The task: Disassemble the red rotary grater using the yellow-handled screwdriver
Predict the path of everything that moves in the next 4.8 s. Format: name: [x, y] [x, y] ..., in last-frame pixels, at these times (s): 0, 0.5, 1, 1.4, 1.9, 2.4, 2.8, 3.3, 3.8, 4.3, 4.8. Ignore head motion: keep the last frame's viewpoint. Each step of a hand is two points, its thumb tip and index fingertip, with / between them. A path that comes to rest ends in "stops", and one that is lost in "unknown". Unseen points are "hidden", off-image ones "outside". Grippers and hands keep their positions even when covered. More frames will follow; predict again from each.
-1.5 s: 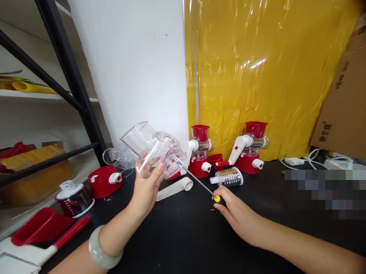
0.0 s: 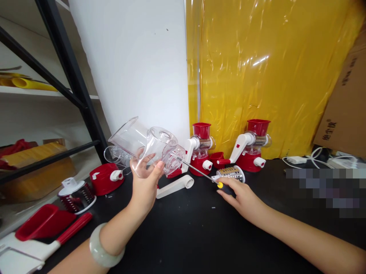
yellow and black screwdriver: [220, 185] [216, 185] [219, 180] [214, 178] [216, 177] [217, 171] [213, 180] [214, 178] [213, 175] [218, 173] [217, 174]
left hand: [163, 161]/[144, 151] [160, 159]/[143, 149] [160, 158]/[146, 152] [157, 157]/[144, 151] [158, 157]/[145, 152] [158, 157]/[145, 153] [156, 155]/[145, 153] [157, 156]/[146, 153] [157, 156]/[145, 155] [159, 159]/[146, 155] [162, 160]/[147, 155]
right hand: [220, 191]/[216, 184] [224, 195]/[214, 183] [221, 187]/[223, 187] [225, 187]/[217, 178] [221, 185]/[222, 180] [224, 180]/[223, 168] [220, 194]/[225, 195] [221, 190]/[225, 190] [227, 187]/[221, 180] [227, 179]/[226, 170] [225, 181]/[225, 172]

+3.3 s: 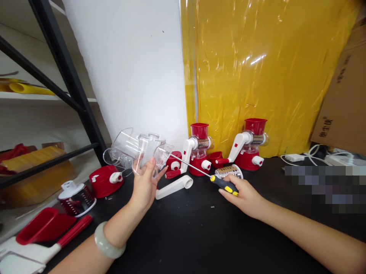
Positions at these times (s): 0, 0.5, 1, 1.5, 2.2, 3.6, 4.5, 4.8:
clear plastic grater housing: [145, 151] [144, 151] [146, 151] [148, 151] [151, 152] stops
yellow and black screwdriver: [212, 178] [211, 175] [216, 173] [216, 173] [219, 177] [216, 180] [222, 179] [218, 180]
left hand: [155, 157]/[144, 155] [155, 157]/[143, 157] [157, 160]/[145, 157] [160, 162]/[145, 157] [162, 163]/[148, 159] [163, 162]/[148, 158] [165, 167]/[149, 160] [165, 167]/[147, 160]
right hand: [220, 190]/[223, 189] [225, 186]/[219, 179] [226, 178]/[224, 170] [223, 180]/[223, 172] [224, 184]/[224, 179] [223, 185]/[218, 182] [224, 184]/[221, 175] [224, 186]/[219, 181]

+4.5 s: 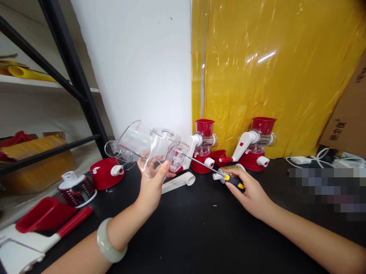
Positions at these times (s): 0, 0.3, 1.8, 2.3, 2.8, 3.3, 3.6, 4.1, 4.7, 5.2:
clear plastic grater housing: [156, 148] [154, 148] [157, 150] [157, 150] [158, 150] [166, 156] [167, 154] [166, 152] [155, 149] [154, 150]
yellow and black screwdriver: [226, 177] [222, 178] [226, 180] [227, 180] [228, 176] [235, 173] [231, 176] [230, 177] [230, 176] [233, 174]
left hand: [170, 162]/[152, 154] [169, 162]/[150, 154] [170, 163]/[153, 156] [170, 161]/[153, 155] [162, 155]/[161, 157] [155, 152]/[178, 161] [155, 153]/[178, 160] [162, 154]/[175, 157] [164, 159]/[156, 155] [166, 159]/[154, 154]
right hand: [229, 183]/[225, 174] [228, 185]/[223, 179] [226, 184]/[231, 189] [229, 185]/[228, 183] [232, 182]/[231, 177] [236, 179]/[234, 175] [234, 183]/[232, 177] [235, 184]/[232, 177] [235, 182]/[232, 175] [235, 179]/[234, 172]

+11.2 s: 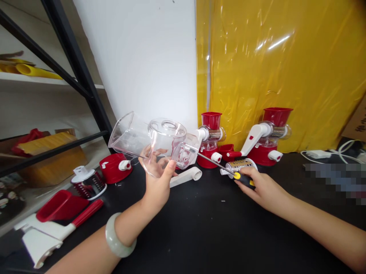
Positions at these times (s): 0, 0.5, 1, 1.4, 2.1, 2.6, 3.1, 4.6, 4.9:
yellow and black screwdriver: [236, 175] [236, 171] [237, 170] [239, 169] [238, 167] [235, 167] [237, 166] [239, 171] [233, 168]
left hand: [176, 159]/[155, 150] [171, 156]/[155, 150] stops
right hand: [238, 182]/[236, 175] [241, 178]/[235, 170] [240, 178]/[238, 171] [242, 175]/[243, 168] [243, 174]/[242, 167] [241, 176]/[237, 167] [243, 173]/[241, 164] [243, 176]/[243, 169] [242, 177]/[234, 167]

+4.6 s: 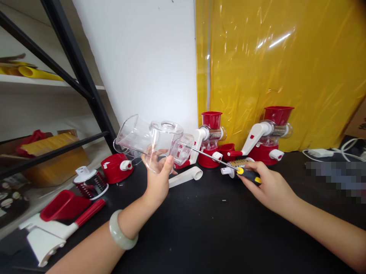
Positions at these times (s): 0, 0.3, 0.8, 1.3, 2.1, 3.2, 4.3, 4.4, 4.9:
right hand: [244, 175]/[244, 168] [242, 176]/[234, 166] [243, 174]/[239, 167] [246, 175]/[240, 172] [243, 175]/[237, 169] [240, 175]/[237, 169] [242, 176]/[238, 168] [242, 176]/[239, 168] [242, 176]/[241, 169]

